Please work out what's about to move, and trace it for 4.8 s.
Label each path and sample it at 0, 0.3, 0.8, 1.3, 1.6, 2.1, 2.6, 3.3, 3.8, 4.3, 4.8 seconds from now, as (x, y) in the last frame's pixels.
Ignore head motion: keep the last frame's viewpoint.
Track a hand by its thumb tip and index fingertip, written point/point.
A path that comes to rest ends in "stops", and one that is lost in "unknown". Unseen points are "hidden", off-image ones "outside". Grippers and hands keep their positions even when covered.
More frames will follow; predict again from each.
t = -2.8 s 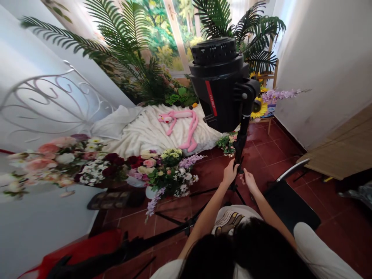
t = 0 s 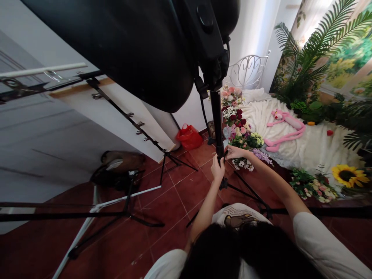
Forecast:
black reflector dome lamp on stand: (212, 78) (213, 76) (215, 80) (215, 84) (215, 86) (215, 89) (215, 92) (237, 146) stops
left hand: (222, 158)/(219, 153) (221, 159)/(219, 153) (221, 158)/(219, 153) (221, 158)/(219, 153) (221, 158)/(219, 153) (221, 158)/(219, 153) (221, 158)/(219, 153) (258, 178)/(256, 183) (326, 211)/(330, 210) (325, 212)/(326, 213) (323, 212)/(325, 212)
right hand: (226, 159)/(224, 153) (219, 160)/(220, 152) (209, 138)/(213, 138) (227, 149)/(224, 146) (228, 153)/(226, 151) (224, 150)/(223, 148) (223, 148)/(225, 149) (274, 185)/(273, 185) (313, 221)/(310, 221) (317, 223)/(315, 226) (363, 209)/outside

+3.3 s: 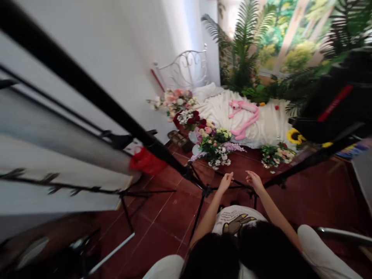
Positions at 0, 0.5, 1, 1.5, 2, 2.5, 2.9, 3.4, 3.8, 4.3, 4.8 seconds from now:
black LED studio light on stand: (331, 110) (331, 110) (329, 109) (326, 109) (297, 144) (302, 142) (300, 141) (298, 144) stops
black reflector dome lamp on stand: (116, 115) (116, 115) (116, 115) (116, 115) (116, 115) (116, 115) (116, 115) (116, 115) (111, 105) (131, 97) (137, 96)
left hand: (232, 172)/(233, 177) (287, 175)/(290, 172) (287, 175)/(288, 175) (286, 175)/(288, 174) (285, 183)/(286, 169) (287, 179)/(286, 178) (288, 179)/(285, 178) (265, 170)/(266, 168) (191, 169)/(184, 171) (186, 170)/(184, 167) (186, 169)/(184, 168)
right hand: (247, 172)/(246, 172) (282, 186)/(280, 187) (285, 186)/(285, 190) (304, 164)/(324, 156) (288, 171)/(294, 168) (289, 187)/(287, 190) (284, 186)/(286, 194) (268, 180)/(271, 182) (219, 159)/(219, 161) (189, 164)/(191, 164) unknown

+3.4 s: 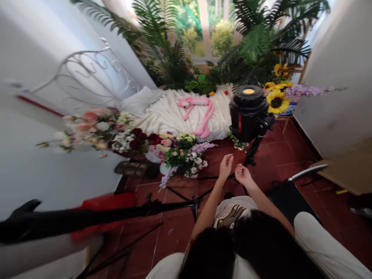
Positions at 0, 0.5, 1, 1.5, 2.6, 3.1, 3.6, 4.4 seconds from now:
black reflector dome lamp on stand: (87, 219) outside outside outside outside outside (135, 210) (135, 210)
left hand: (232, 158)/(232, 155) (149, 204)/(142, 211) (144, 208)/(142, 205) (145, 207)/(143, 205) (147, 207)/(143, 205) (146, 207)/(140, 205) (194, 193)/(193, 193) (251, 157)/(251, 154)
right hand: (238, 166)/(241, 165) (182, 172)/(183, 175) (144, 200)/(148, 197) unknown

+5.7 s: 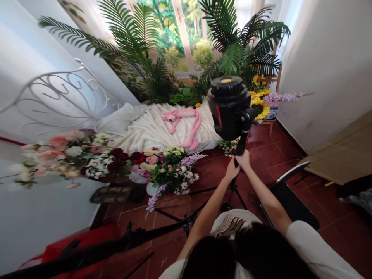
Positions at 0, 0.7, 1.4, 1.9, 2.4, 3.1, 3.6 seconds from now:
black LED studio light on stand: (232, 112) (230, 92) stops
left hand: (240, 164)/(240, 156) (243, 157)/(240, 162) (245, 157)/(241, 162) (199, 176)/(199, 175) (136, 231)/(130, 241) (132, 241)/(116, 247) (131, 244)/(118, 247)

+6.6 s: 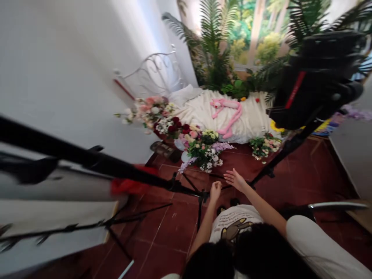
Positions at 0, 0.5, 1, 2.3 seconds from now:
black LED studio light on stand: (317, 89) (317, 89) (311, 92) (294, 128)
left hand: (220, 181)/(219, 182) (272, 165)/(273, 163) (273, 165)/(274, 165) (271, 168)/(271, 166)
right hand: (233, 168)/(228, 173) (278, 178)/(272, 180) (273, 176)/(279, 179) (276, 175)/(274, 180)

